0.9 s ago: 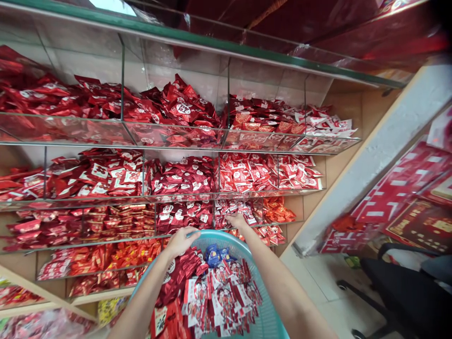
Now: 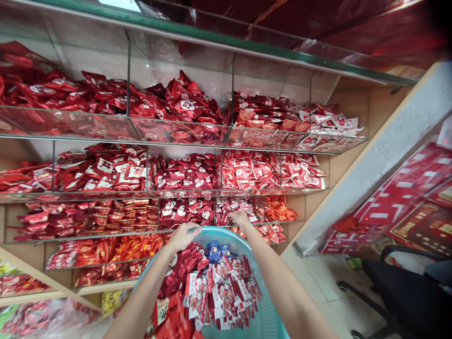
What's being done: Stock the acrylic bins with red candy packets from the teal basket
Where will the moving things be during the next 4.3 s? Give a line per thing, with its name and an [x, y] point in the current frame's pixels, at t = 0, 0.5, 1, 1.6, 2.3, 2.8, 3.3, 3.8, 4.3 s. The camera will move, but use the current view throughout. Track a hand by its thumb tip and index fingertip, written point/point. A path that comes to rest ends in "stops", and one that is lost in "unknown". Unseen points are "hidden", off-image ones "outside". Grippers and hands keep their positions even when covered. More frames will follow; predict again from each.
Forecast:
teal plastic basket: [211, 295] [211, 296] [209, 300] [210, 301] [211, 302] [212, 303] [213, 306] stops
red and white candy packet: hidden hidden [230, 232] [221, 237] [225, 262] [223, 270] [221, 274] [223, 274] [221, 269]

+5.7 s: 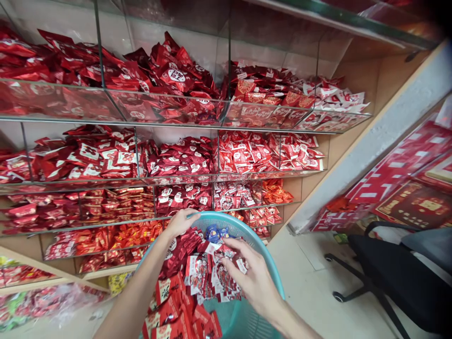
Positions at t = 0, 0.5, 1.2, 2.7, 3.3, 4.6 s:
teal plastic basket: [210, 284] [210, 284] [211, 286] [212, 284] [213, 284] [212, 271]
red and white candy packet: [218, 250] [212, 261] [219, 277] [222, 248] hidden hidden
right hand: [225, 260]/[222, 243] [231, 274]/[223, 263] [238, 287]/[232, 283] [221, 251]/[223, 248] [224, 246]/[225, 248] [225, 204]/[227, 203]

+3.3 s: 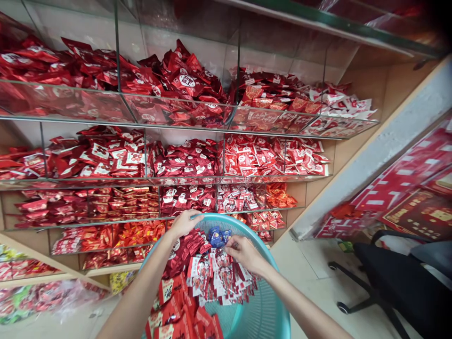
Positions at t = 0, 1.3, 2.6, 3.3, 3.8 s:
teal plastic basket: [215, 286] [214, 273] [213, 279] stops
red and white candy packet: hidden hidden [241, 233] [248, 259] hidden
right hand: [227, 248]/[228, 250] [228, 206]/[230, 205] [246, 234]/[246, 230] [247, 260]/[247, 252] [238, 218]/[239, 218]

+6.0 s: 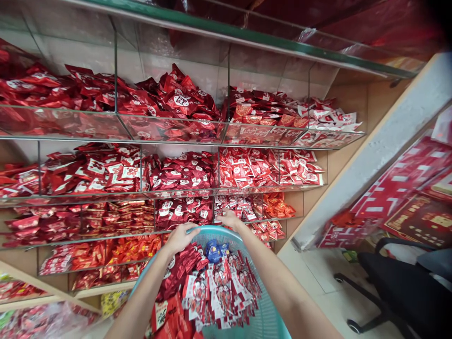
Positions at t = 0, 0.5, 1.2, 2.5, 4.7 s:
red and white candy packet: hidden hidden [236, 250] [243, 262] hidden

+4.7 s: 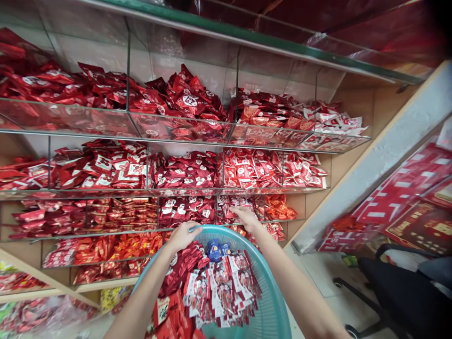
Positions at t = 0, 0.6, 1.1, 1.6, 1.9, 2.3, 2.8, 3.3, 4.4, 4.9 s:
red and white candy packet: hidden [222, 245] [224, 247] [226, 251] [230, 258] [239, 257] [249, 256] [248, 264] [244, 266] [242, 264]
right hand: [229, 208]/[232, 212] [230, 233]/[221, 229] [226, 246]/[220, 230] [223, 256]/[224, 238] [233, 269]/[229, 256] [242, 262]/[239, 253] [254, 250]/[246, 245] [246, 274]/[242, 256] [247, 290]/[240, 271] [247, 293]/[242, 267]

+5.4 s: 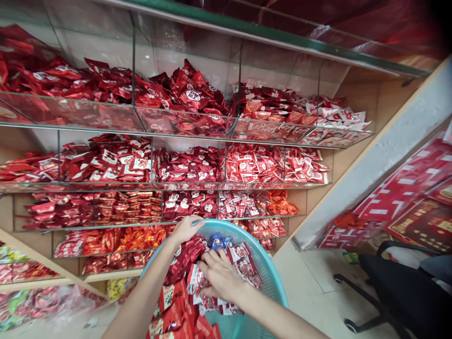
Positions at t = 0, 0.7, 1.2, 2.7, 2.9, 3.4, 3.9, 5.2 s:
teal plastic basket: [215, 291] [214, 287] [211, 279] [212, 282] [212, 282] [213, 281] [214, 290] [213, 289]
red and white candy packet: hidden hidden hidden [251, 208] [249, 208] [241, 213] [225, 254] [225, 302]
right hand: [200, 297]/[198, 267] [205, 271]/[204, 246] [258, 213]/[253, 205] [249, 206]/[247, 208] [246, 209]/[246, 209] [242, 215]/[240, 210] [235, 260]/[230, 251] [224, 299]/[217, 276]

